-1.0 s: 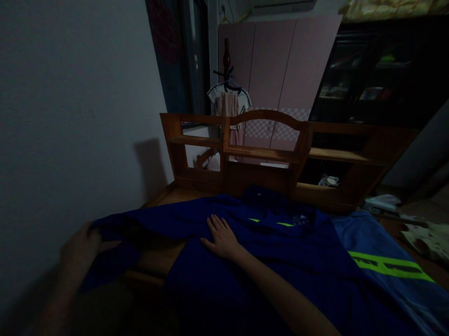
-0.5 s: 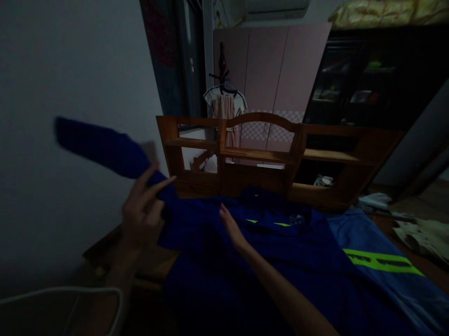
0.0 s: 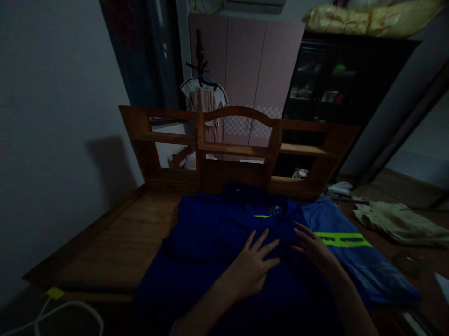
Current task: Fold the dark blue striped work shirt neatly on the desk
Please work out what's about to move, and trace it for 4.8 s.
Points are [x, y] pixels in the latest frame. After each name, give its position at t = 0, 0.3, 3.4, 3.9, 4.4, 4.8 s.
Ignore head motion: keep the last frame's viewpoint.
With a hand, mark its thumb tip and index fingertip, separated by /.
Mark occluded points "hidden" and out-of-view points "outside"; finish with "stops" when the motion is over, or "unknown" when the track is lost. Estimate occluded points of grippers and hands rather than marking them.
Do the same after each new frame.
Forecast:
dark blue striped work shirt: [235, 257] [239, 259] [251, 294] [256, 295] [249, 234] [244, 230]
left hand: [267, 271]/[283, 261] [200, 255]/[197, 229] outside [121, 332]/[127, 305] unknown

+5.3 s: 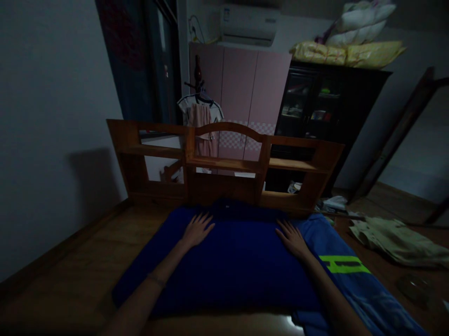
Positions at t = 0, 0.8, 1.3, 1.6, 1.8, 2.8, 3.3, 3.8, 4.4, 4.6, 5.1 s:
left hand: [216, 225]/[216, 216] [191, 218]/[190, 205] [191, 219]/[192, 212] [192, 219]/[189, 208] [191, 219]/[189, 211] [192, 218]/[191, 214] [189, 214]/[192, 212] [187, 214]/[191, 211] [188, 216]/[189, 212] stops

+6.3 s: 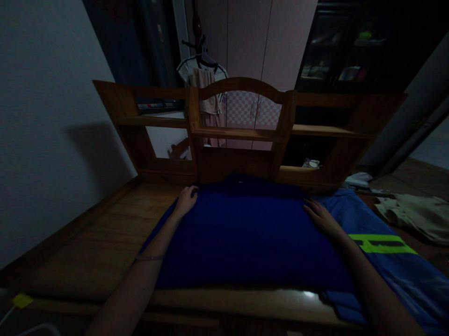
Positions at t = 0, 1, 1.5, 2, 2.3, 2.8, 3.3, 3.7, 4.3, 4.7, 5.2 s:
left hand: [197, 193]/[200, 189] [195, 195]/[199, 189] [195, 196]/[200, 190] [191, 193]/[197, 189] [193, 191]/[196, 188] [196, 189]/[196, 190] [193, 188]/[190, 186] [193, 191]/[196, 184] [194, 194]/[196, 187] [197, 195]/[198, 190] [198, 196]/[199, 190]

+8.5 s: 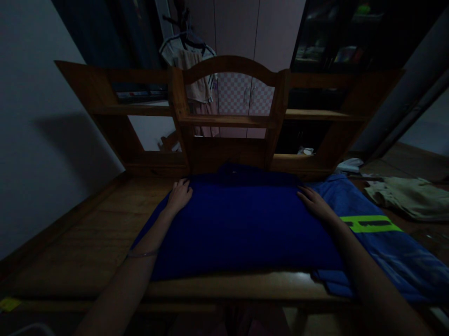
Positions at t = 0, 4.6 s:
dark blue striped work shirt: [239, 220] [148, 245]
left hand: [191, 187]/[191, 181] [157, 323]/[162, 290]
right hand: [299, 194]/[297, 187] [155, 209]/[164, 185]

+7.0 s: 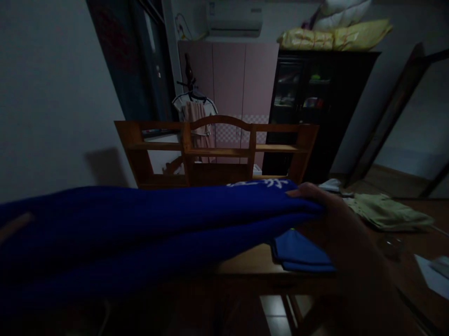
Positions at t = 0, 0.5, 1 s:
dark blue striped work shirt: hidden [303, 156] [314, 229]

